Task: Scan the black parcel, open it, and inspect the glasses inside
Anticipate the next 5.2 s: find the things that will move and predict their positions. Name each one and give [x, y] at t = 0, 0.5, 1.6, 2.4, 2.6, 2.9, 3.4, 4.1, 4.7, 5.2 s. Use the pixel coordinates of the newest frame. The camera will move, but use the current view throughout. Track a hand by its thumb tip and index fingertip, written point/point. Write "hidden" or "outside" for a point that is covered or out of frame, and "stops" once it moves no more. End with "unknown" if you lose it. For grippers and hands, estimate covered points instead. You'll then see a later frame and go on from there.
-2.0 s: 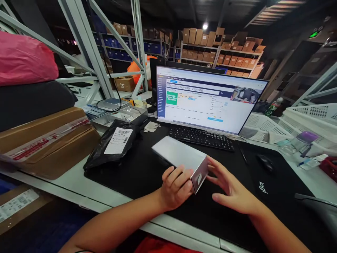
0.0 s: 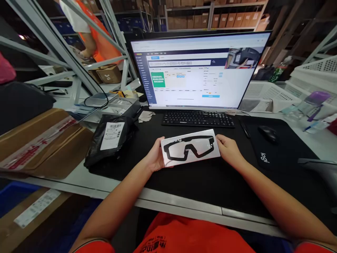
silver box sleeve with glasses print: [190, 148] [187, 142] [158, 148] [154, 129] [146, 133] [143, 135] [136, 139] [140, 137] stops
silver inner box tray: [218, 135] [225, 132] [216, 147] [217, 152] [217, 158] [214, 168] [207, 173] [196, 180] [196, 171] [195, 172]
white card: hidden hidden hidden hidden hidden [223, 147] [223, 147] [223, 147] [227, 146] [192, 173]
left hand: [166, 137]/[177, 144] [163, 144]/[168, 136] [147, 167]/[138, 141] [134, 140]/[150, 141] [132, 147]/[148, 147] [129, 149]/[144, 148] [132, 154]/[145, 148] [135, 157]/[151, 153] [174, 181]/[175, 181] [181, 184]/[177, 176]
right hand: [213, 138]/[215, 146] [227, 127]/[222, 128] [227, 160]/[225, 137] [232, 161]/[234, 142] [236, 166]/[235, 169] [236, 177]/[220, 192] unknown

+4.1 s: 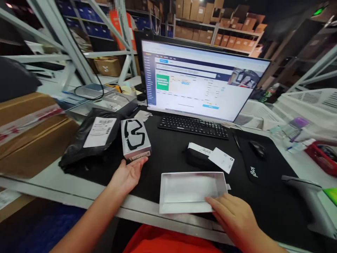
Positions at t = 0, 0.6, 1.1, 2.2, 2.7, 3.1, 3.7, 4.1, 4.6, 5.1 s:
silver inner box tray: [193, 192] [192, 181] [191, 182] [193, 185] [193, 188] [192, 186] [190, 154] [190, 135] stops
black zippered glasses case: [201, 159] [201, 159] [201, 159] [201, 159] [202, 160] [202, 160] [223, 137] [234, 128] [185, 141] [186, 148]
white card: [222, 160] [224, 158] [188, 183] [190, 184] [190, 184] [190, 184] [190, 184] hidden hidden hidden
white printed paper slip: [200, 149] [200, 149] [200, 149] [205, 154] [203, 166] hidden hidden hidden hidden hidden
left hand: [127, 160]/[145, 157] [168, 191]/[169, 190] [175, 195]/[172, 185] [171, 194]/[168, 193] [173, 198]/[167, 194] [173, 197]/[167, 193] [174, 163]/[172, 162] [203, 156]/[193, 134] [187, 148]/[176, 134] [177, 134]/[188, 140]
right hand: [217, 205]/[208, 199] [226, 159]/[217, 151] [197, 170]/[199, 152] [215, 161]/[212, 155] [204, 172]/[200, 160] [206, 165]/[204, 152] [229, 143]/[231, 133] [241, 139]/[231, 135] [197, 168]/[194, 177] [195, 168]/[196, 169]

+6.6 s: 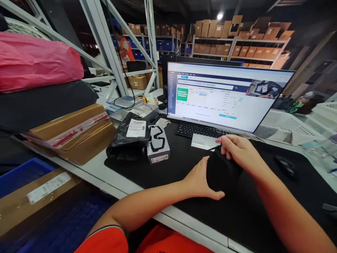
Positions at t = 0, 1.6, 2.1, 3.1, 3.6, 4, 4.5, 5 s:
silver box sleeve with glasses print: [158, 143] [158, 143] [158, 143] [158, 143] [158, 143] [158, 143] [152, 140] [159, 139]
black zippered glasses case: [222, 172] [204, 171] [200, 173] [201, 168] [213, 175] stops
grey drawstring pouch: hidden [236, 142] [232, 149] [250, 152] [224, 159] [218, 164] [216, 162] [215, 166]
left hand: [223, 196]/[213, 159] [199, 189]/[203, 181] [198, 185]/[186, 186] [198, 183]/[201, 188] [205, 188]/[208, 173] [155, 161]/[170, 141] [160, 149]/[149, 139] unknown
right hand: [220, 138]/[218, 146] [245, 139]/[238, 143] [245, 144]/[251, 157] [250, 159]/[251, 144] [228, 158]/[226, 158] [220, 155]/[216, 152] [224, 171]/[216, 159] [223, 172]/[221, 166]

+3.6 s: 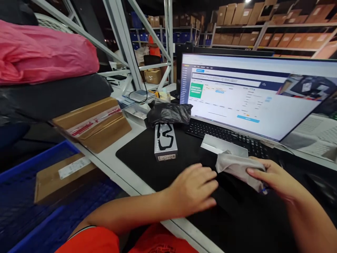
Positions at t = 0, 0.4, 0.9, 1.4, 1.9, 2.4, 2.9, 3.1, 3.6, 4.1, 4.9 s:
silver box sleeve with glasses print: [165, 141] [165, 141] [161, 136] [168, 137] [177, 138] [187, 136] stops
grey drawstring pouch: [240, 169] [230, 173] [229, 170] [228, 176] [231, 167] [230, 166] [236, 147] [242, 152] [238, 167] [236, 170] [233, 164]
left hand: [213, 200]/[219, 183] [162, 159]/[179, 140] [168, 147]/[157, 136] unknown
right hand: [246, 169]/[242, 168] [235, 163]/[230, 158] [238, 183]/[229, 166] [237, 185]/[235, 177] [245, 174]/[235, 156] [248, 170]/[235, 155] [268, 159]/[284, 144] [274, 162]/[282, 156] [251, 178]/[246, 176] [252, 178]/[250, 179] [265, 169]/[256, 161]

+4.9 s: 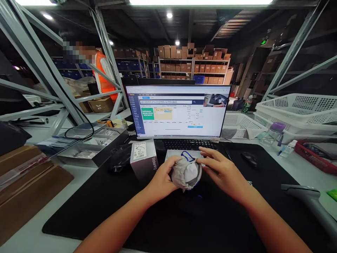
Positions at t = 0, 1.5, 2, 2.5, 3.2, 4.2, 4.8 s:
black zippered glasses case: [187, 198] [187, 198] [187, 198] [187, 198] [187, 198] [186, 200] [193, 204]
grey drawstring pouch: [186, 173] [146, 202] [152, 210] [160, 220] [117, 204] stops
white translucent protective sleeve: [191, 171] [224, 170] [222, 195] [219, 195] [219, 195] [221, 194] [223, 184]
left hand: [188, 182]/[186, 165] [126, 198]/[121, 196] unknown
right hand: [207, 166]/[199, 163] [234, 161]/[236, 162] [226, 183]/[228, 183] [184, 215]/[181, 221] [204, 180]/[202, 181] [233, 184]/[227, 181] [231, 166]/[225, 168]

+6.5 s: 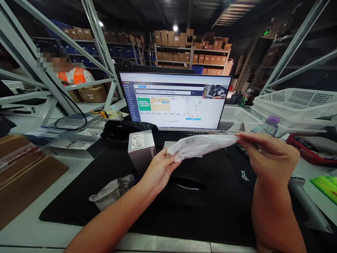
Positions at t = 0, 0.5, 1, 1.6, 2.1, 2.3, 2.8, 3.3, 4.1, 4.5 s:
white translucent protective sleeve: [201, 145] [197, 143] [193, 149] [192, 153] [193, 154] [192, 154] [187, 155] [200, 176] [191, 176] [191, 176]
black-framed glasses: hidden hidden [192, 148] [194, 151] [196, 151] [197, 149] [217, 140] [221, 133] [192, 150] [189, 147]
left hand: [180, 155]/[176, 148] [178, 151]/[172, 146] [174, 154]/[169, 141] [176, 169]/[173, 159] [164, 167]/[171, 167] [161, 165]/[166, 164] [155, 167]/[156, 169] [177, 194]/[182, 184] [189, 160]/[188, 142] [179, 148]/[178, 139]
right hand: [238, 138]/[241, 134] [229, 143]/[225, 134] [210, 157]/[208, 145] [205, 152]/[204, 140] [209, 145]/[210, 138] [209, 148]/[211, 136] [230, 143]/[228, 133] [239, 133]/[242, 125] [206, 145]/[209, 135] [204, 152]/[199, 147]

